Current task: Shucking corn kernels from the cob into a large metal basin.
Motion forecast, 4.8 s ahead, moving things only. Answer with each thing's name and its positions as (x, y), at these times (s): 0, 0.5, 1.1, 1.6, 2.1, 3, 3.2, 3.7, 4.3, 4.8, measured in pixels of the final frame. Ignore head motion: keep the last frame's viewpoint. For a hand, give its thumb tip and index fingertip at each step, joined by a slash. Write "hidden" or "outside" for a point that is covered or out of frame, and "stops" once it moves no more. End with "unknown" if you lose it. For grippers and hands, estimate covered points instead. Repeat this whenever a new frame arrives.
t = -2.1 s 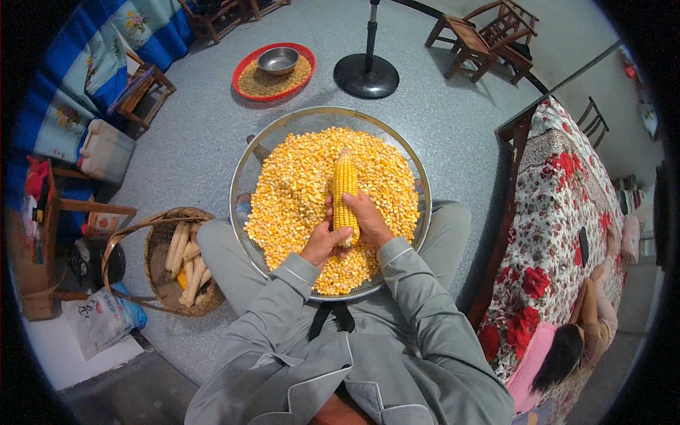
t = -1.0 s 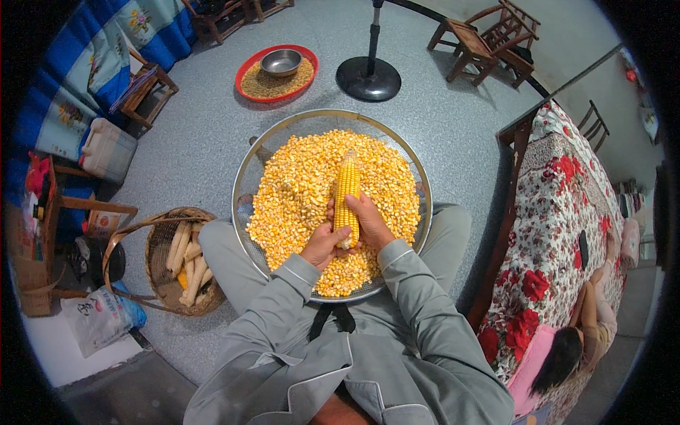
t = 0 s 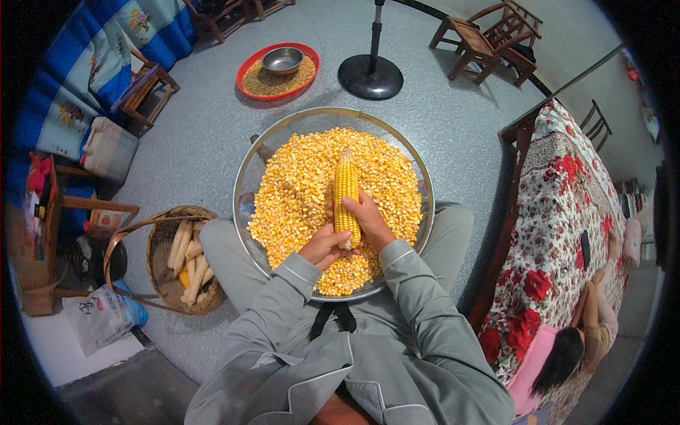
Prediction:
left hand: (349, 231)/(355, 223) (352, 229)/(356, 222) (351, 232)/(355, 223) (356, 230)/(354, 227) (351, 225)/(346, 214) (338, 219)/(350, 217) (340, 221)/(349, 216) (344, 222)/(350, 215) (349, 230)/(349, 217) (346, 222)/(348, 217)

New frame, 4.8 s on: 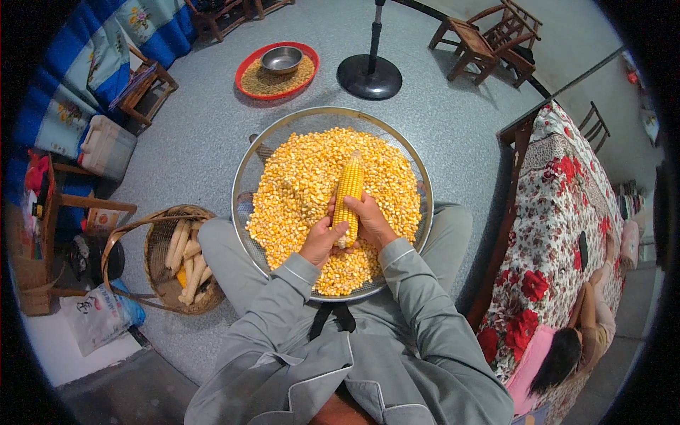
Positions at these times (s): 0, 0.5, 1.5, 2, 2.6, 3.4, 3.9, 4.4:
left hand: (345, 222)/(347, 217) (352, 229)/(350, 216) (343, 230)/(348, 218) (346, 223)/(349, 217) (344, 223)/(349, 218) (348, 225)/(347, 217) (352, 233)/(349, 218) (347, 226)/(349, 218)

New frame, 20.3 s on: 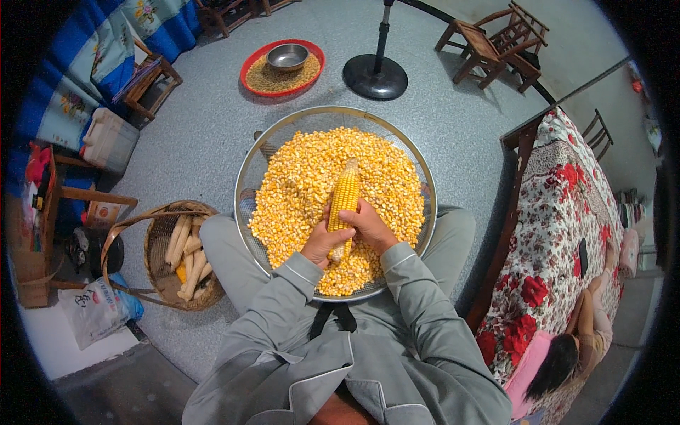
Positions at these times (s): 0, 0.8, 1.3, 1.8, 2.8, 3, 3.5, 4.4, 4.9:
yellow ear of corn: (343, 209) (333, 188) (335, 195) (340, 204) (339, 204) (342, 203) (346, 196) (341, 199) (340, 199)
left hand: (351, 230)/(349, 217) (337, 214)/(322, 194) (316, 208)/(341, 207) (341, 215)/(346, 217) (337, 228)/(344, 215) (343, 227)/(348, 213) (353, 230)/(335, 195) (349, 232)/(328, 196) (347, 234)/(333, 204)
right hand: (342, 212)/(334, 199) (341, 207)/(335, 196) (356, 193)/(342, 187) (346, 202)/(339, 196) (347, 202)/(337, 193) (352, 197)/(339, 190) (348, 198)/(341, 190) (339, 213)/(336, 195) (341, 218)/(338, 191)

